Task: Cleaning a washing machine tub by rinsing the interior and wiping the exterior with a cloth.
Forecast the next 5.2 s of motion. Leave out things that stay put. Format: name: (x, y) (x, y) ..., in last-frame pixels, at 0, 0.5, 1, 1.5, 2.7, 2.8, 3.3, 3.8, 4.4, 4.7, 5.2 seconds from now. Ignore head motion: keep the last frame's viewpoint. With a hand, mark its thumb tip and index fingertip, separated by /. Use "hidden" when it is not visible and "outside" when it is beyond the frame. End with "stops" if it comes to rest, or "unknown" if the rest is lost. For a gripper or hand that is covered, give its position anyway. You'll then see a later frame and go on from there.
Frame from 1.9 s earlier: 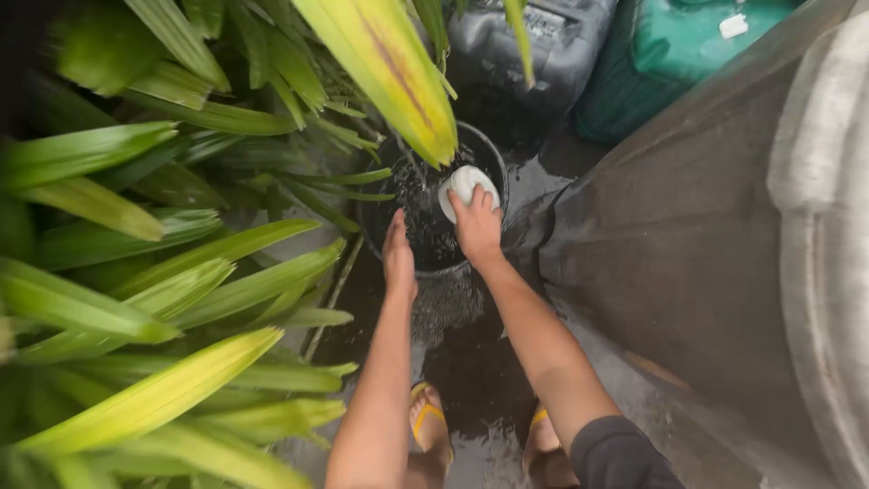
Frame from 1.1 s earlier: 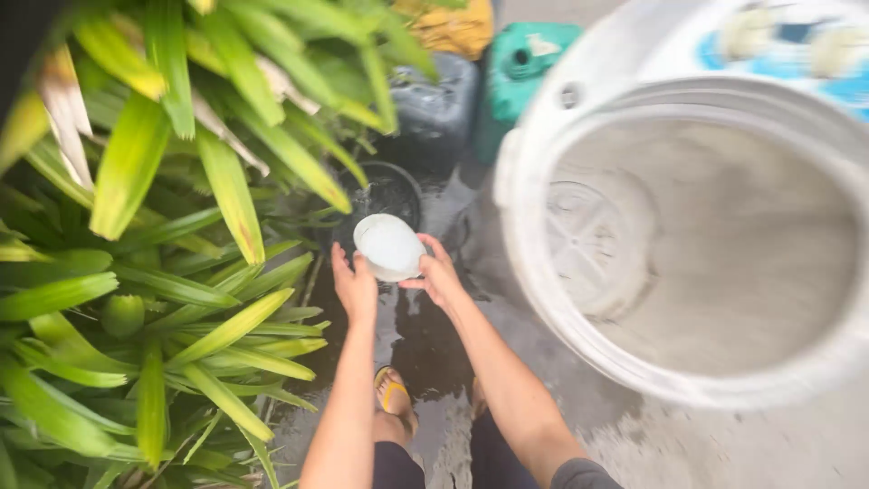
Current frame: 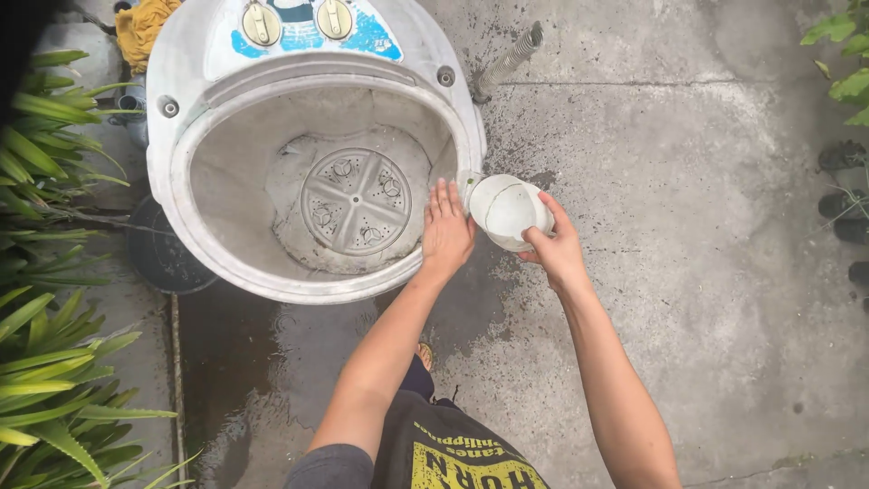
white plastic scoop container: (511, 213) (535, 153) (575, 130) (507, 51) outside outside outside (364, 41) (366, 55) (354, 98) (310, 58)
left hand: (472, 219)/(449, 182) (476, 117)/(461, 75) (501, 171)/(496, 156) (402, 44)/(387, 23) (381, 74)/(367, 85) (383, 81)/(369, 89) (401, 96)/(384, 103) (402, 122)/(371, 121) (420, 163)/(391, 170) (363, 173)/(333, 180) (317, 173)/(295, 196)
right hand: (526, 232)/(541, 193) (567, 170)/(571, 139) (612, 141)/(600, 112) (541, 51)/(515, 22) outside outside outside (370, 4)/(337, 21) (364, 26)/(331, 43) (364, 82)/(316, 92) (310, 21)/(275, 35)

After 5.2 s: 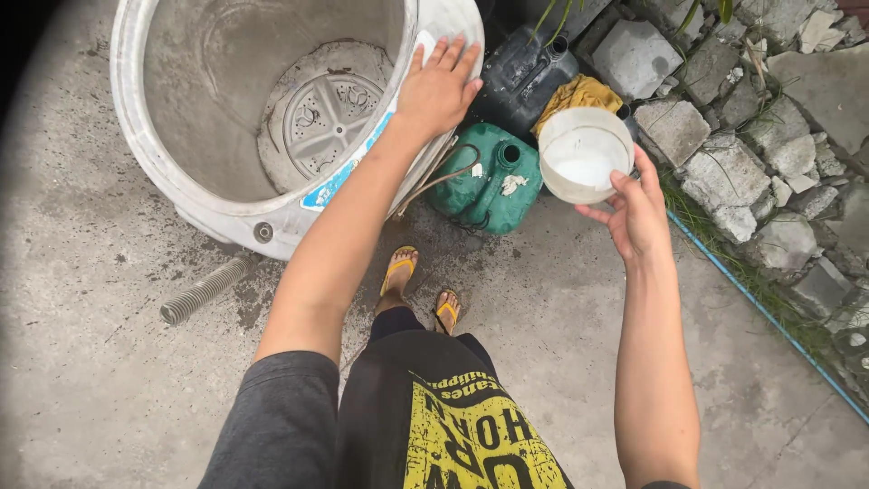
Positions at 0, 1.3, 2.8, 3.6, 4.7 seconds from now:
white plastic scoop container: (585, 155) (444, 230) outside (485, 82) outside
left hand: (479, 77)/(474, 38) (322, 185)/(314, 130) outside (406, 7)/outside outside
right hand: (616, 172)/(630, 138) (444, 249)/(480, 213) outside (465, 84)/(485, 77) outside

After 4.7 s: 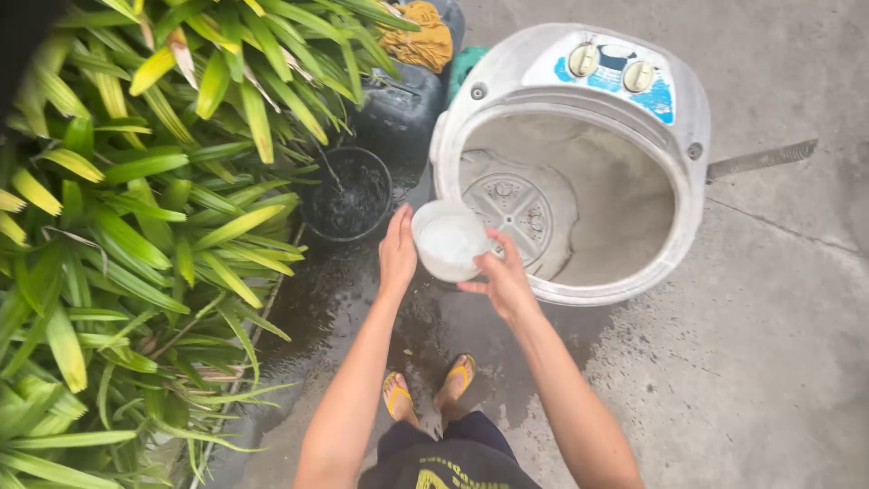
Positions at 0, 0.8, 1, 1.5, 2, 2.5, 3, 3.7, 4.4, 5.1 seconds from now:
white plastic scoop container: (449, 240) (638, 128) (738, 147) (770, 251) (652, 282) (423, 224) (372, 206) (341, 206) (617, 288) (682, 293)
left hand: (404, 220)/(405, 206) (563, 93)/(549, 58) (656, 103)/(649, 67) (690, 250)/(700, 215) (596, 312)/(581, 283) (385, 230)/(368, 208) (354, 265)/(341, 256) (348, 248)/(338, 240) (574, 266)/(575, 237) (614, 253)/(642, 244)
right hand: (478, 265)/(485, 234) (666, 138)/(670, 133) (770, 157)/(774, 153) (783, 260)/(801, 237) (654, 307)/(661, 254) (422, 262)/(441, 214) (374, 227)/(368, 203) (367, 217)/(366, 199) (647, 319)/(648, 291) (707, 317)/(706, 295)

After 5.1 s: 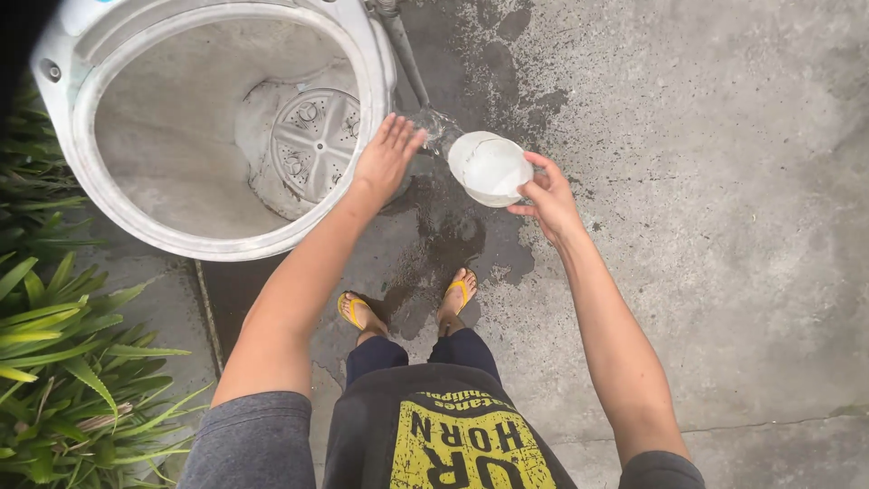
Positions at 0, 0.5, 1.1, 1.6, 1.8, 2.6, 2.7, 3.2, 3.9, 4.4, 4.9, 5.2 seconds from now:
white plastic scoop container: (490, 168) (551, 156) (548, 149) (537, 204) (450, 179) (364, 255) (328, 272) (215, 225) (209, 213) (148, 224) (221, 328) (271, 307)
left hand: (398, 163)/(429, 133) (406, 171)/(405, 143) (392, 181)/(398, 147) (389, 204)/(379, 196) (370, 187)/(364, 168) (317, 294)/(320, 286) (302, 285)/(309, 279) (224, 222)/(192, 220) (200, 218)/(188, 213) (136, 227)/(111, 215) (209, 328)/(196, 325) (259, 303)/(253, 301)
right hand: (523, 185)/(527, 153) (570, 168)/(582, 139) (582, 164)/(582, 131) (544, 208)/(563, 183) (463, 190)/(487, 159) (368, 258)/(392, 250) (330, 272)/(353, 263) (299, 242)/(304, 233) (313, 258)/(312, 248) (311, 318)/(313, 303) (338, 348)/(343, 330) (351, 335)/(352, 317)

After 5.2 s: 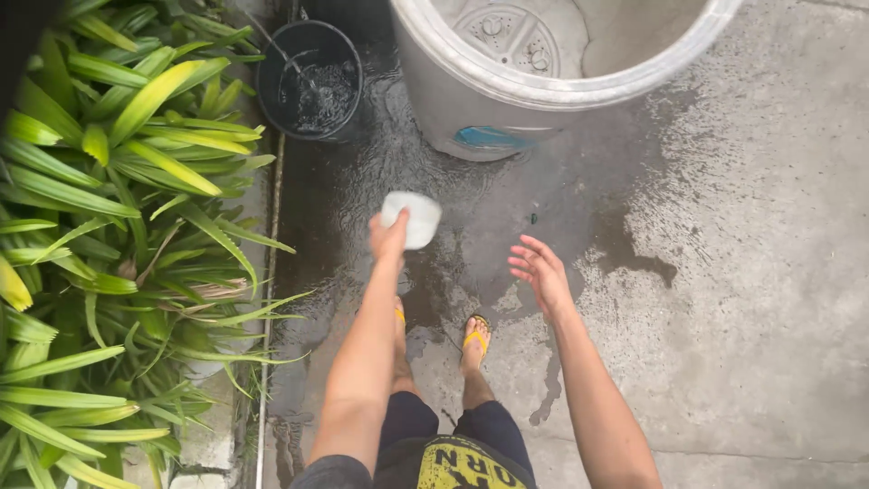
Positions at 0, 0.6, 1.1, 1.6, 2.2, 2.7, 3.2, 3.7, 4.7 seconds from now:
white plastic scoop container: (410, 220) (431, 258) (448, 169) (311, 115) (336, 141) outside (308, 83) outside (309, 109)
left hand: (407, 210)/(383, 213) (428, 245)/(395, 257) (457, 164)/(405, 168) (325, 114)/(280, 113) (332, 136)/(312, 139) outside (299, 82)/(277, 77) (331, 2)/outside (332, 110)/(292, 94)
right hand: (528, 253)/(522, 237) (636, 304)/(625, 289) (566, 210)/(557, 192) (468, 202)/(463, 198) (456, 189)/(448, 178) (443, 191)/(436, 180) (435, 213)/(423, 196) (401, 109)/(398, 94) (396, 129)/(395, 118)

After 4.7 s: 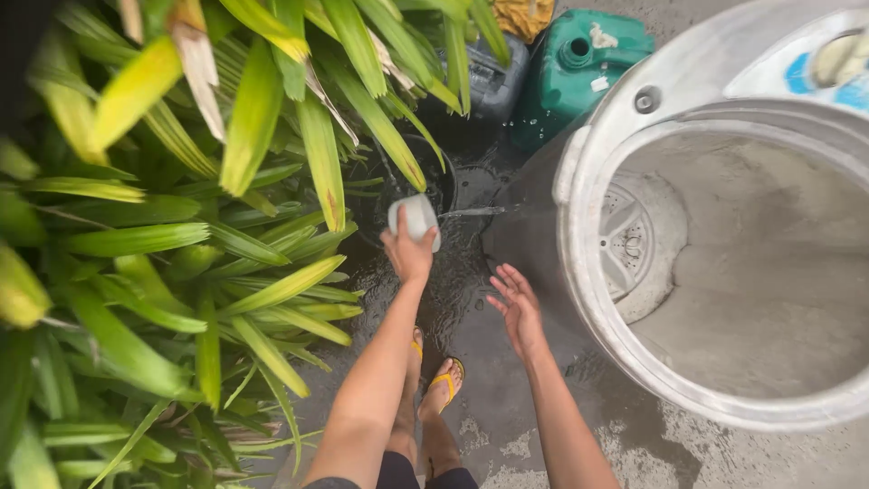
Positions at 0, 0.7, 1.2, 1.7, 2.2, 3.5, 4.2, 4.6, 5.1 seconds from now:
white plastic scoop container: (414, 223) (402, 228) (496, 278) (713, 442) outside outside (855, 71) outside (742, 18)
left hand: (438, 231)/(402, 202) (399, 230)/(381, 216) (470, 287)/(471, 254) (690, 433)/(682, 390) outside (847, 144)/(832, 134) (825, 199)/(787, 189) (736, 179)/(707, 184) (664, 105)/(632, 105)
right hand: (509, 291)/(505, 267) (487, 267)/(479, 248) (542, 352)/(537, 325) (754, 485)/(735, 438) outside outside outside/(820, 39) outside outside

